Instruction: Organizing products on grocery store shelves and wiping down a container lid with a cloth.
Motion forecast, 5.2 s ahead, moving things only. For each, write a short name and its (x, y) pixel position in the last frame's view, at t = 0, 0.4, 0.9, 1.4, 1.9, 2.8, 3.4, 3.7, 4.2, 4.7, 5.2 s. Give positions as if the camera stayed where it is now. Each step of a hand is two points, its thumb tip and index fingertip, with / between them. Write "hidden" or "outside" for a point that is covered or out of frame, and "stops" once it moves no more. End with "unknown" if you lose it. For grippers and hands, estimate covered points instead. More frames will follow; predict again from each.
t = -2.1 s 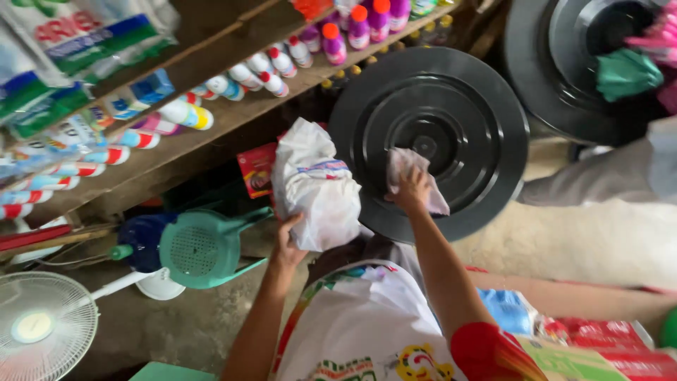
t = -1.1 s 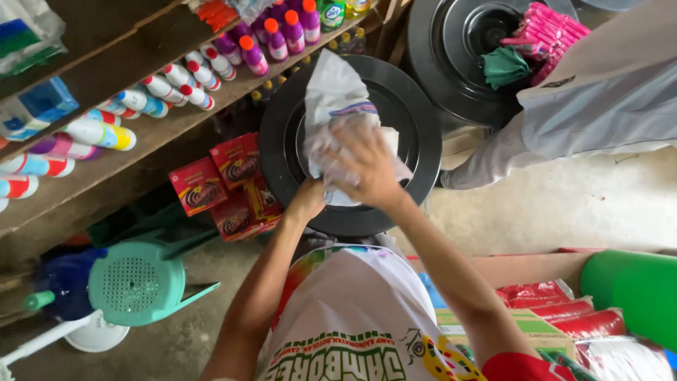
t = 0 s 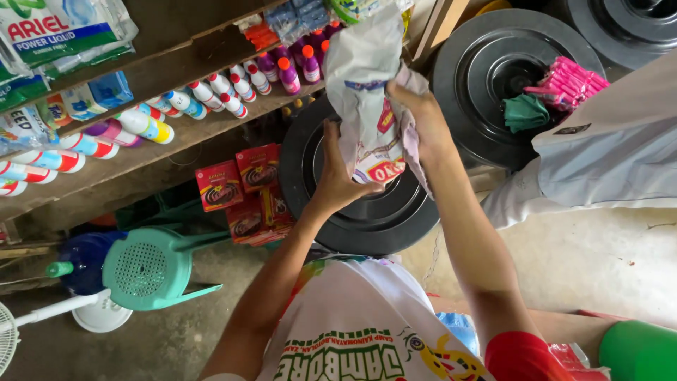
white Torino ice bag package: (365, 101) (385, 122) (364, 147) (357, 183) (362, 189) (372, 173) (375, 172) (377, 164) (370, 186) (374, 145) (362, 160)
pale pink wiping cloth: (414, 119) (440, 109) (383, 186) (387, 194) (415, 179) (429, 160) (441, 149) (426, 151) (413, 168) (432, 143) (380, 199)
left hand: (383, 181)/(330, 124) (357, 148)/(366, 146) (338, 144)/(358, 160) (344, 194)/(351, 200) (331, 186)/(326, 194) (328, 165)/(332, 168) (346, 173)/(344, 160) (367, 184)/(368, 143) (367, 206)/(367, 208) (321, 143)/(324, 149) (246, 173)/(253, 174)
right hand: (389, 85)/(377, 74) (435, 71)/(433, 64) (382, 185)/(381, 172) (357, 198)/(383, 159) (403, 187)/(409, 165) (417, 165)/(425, 143) (427, 155)/(430, 139) (419, 153)/(419, 146) (392, 175)/(400, 145) (424, 142)/(425, 128) (368, 193)/(371, 183)

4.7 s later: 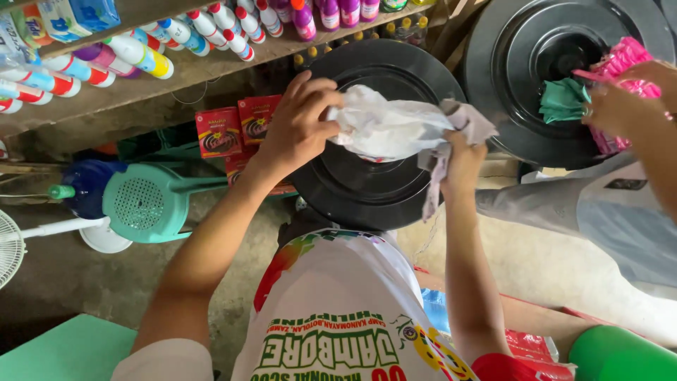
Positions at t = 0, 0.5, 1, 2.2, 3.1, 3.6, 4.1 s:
white Torino ice bag package: (389, 127) (373, 139) (375, 150) (377, 162) (369, 165) (463, 130) (363, 149)
pale pink wiping cloth: (457, 138) (382, 182) (455, 173) (383, 137) (372, 190) (475, 210) (455, 144)
left hand: (328, 123)/(330, 130) (240, 138)/(248, 140) (340, 163)/(341, 177) (320, 191)/(327, 193) (321, 166)/(308, 147) (443, 144)/(445, 150) (325, 199)/(324, 179)
right hand: (448, 135)/(452, 118) (373, 177)/(379, 166) (457, 173)/(460, 169) (355, 177)/(345, 159) (351, 208)/(349, 204) (468, 219)/(475, 207) (431, 170)/(446, 149)

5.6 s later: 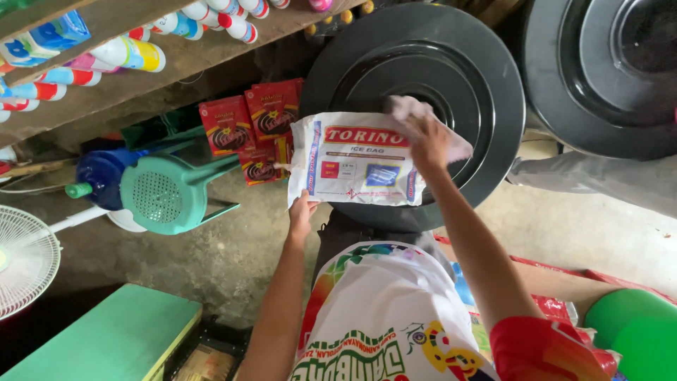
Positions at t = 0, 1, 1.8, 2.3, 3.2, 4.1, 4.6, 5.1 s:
white Torino ice bag package: (357, 159) (332, 142) (304, 57) (319, 89) (341, 104) (426, 257) (458, 213) (427, 250)
pale pink wiping cloth: (428, 127) (459, 158) stops
left hand: (305, 190)/(312, 193) (284, 178)/(289, 159) (242, 186)/(230, 158) (200, 181)/(205, 154) (295, 219)/(290, 161) (388, 253)/(384, 159) (359, 158)/(371, 155) (405, 258)/(426, 195)
right hand: (416, 139)/(408, 124) (376, 144)/(370, 117) (340, 134)/(335, 106) (346, 159)/(333, 129) (431, 231)/(467, 166) (503, 262)/(478, 208) (534, 234)/(538, 206) (458, 257)/(460, 221)

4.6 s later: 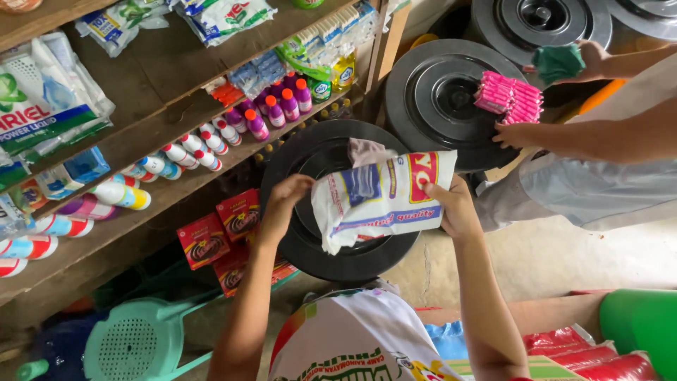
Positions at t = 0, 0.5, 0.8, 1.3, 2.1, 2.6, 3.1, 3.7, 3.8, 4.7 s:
white Torino ice bag package: (383, 198) (370, 221) (374, 219) (360, 222) (442, 188) (392, 189) (367, 204) (357, 223) (359, 227) (387, 233)
left hand: (310, 188)/(318, 187) (361, 236)/(356, 189) (343, 248)/(345, 224) (305, 221)/(307, 229) (347, 221)/(382, 207) (354, 223)/(364, 207) (354, 232)/(368, 217) (346, 245)/(357, 231) (347, 249)/(356, 234) (363, 229)/(379, 231)
right hand: (426, 187)/(421, 173) (386, 210)/(379, 192) (387, 207)/(383, 189) (393, 212)/(389, 189) (372, 247)/(383, 219) (389, 240)/(398, 214) (438, 204)/(393, 182) (491, 194)/(445, 174) (480, 243)/(427, 246) (462, 189)/(415, 182)

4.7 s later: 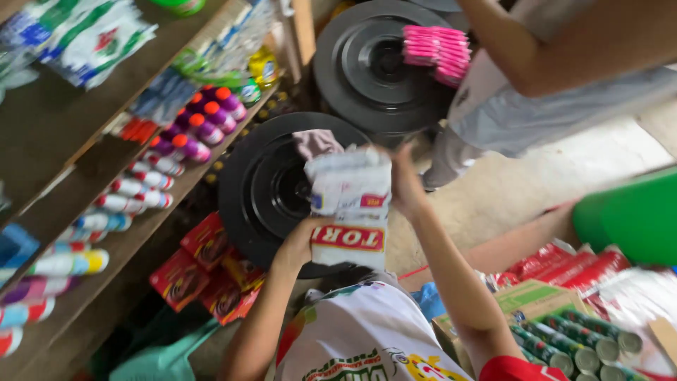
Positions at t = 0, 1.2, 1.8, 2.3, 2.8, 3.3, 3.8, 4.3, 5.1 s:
white Torino ice bag package: (350, 208) (284, 203) (299, 205) (268, 187) (214, 268) (224, 356) outside outside outside
left hand: (327, 212)/(344, 209) (273, 192)/(263, 167) (253, 225)/(257, 208) (215, 248)/(212, 238) (238, 286)/(219, 279) outside/(211, 375) outside outside outside
right hand: (408, 145)/(362, 151) (312, 198)/(305, 173) (328, 180)/(311, 171) (306, 163)/(290, 164) (259, 235)/(231, 252) (240, 324)/(229, 322) outside/(205, 380) unknown

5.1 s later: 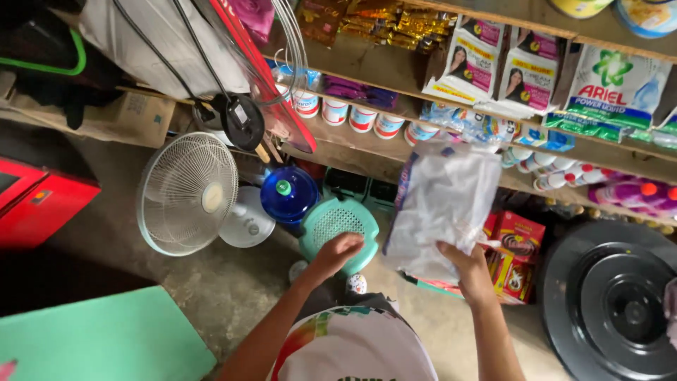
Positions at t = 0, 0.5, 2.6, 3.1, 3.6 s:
white Torino ice bag package: (442, 210) (454, 200) (551, 244) (542, 240) (459, 214)
left hand: (360, 245)/(362, 239) (325, 206)/(332, 205) unknown
right hand: (444, 247)/(447, 224) (439, 237)/(441, 221) (535, 272)/(537, 252) (526, 269)/(527, 248) (458, 254)/(462, 232)

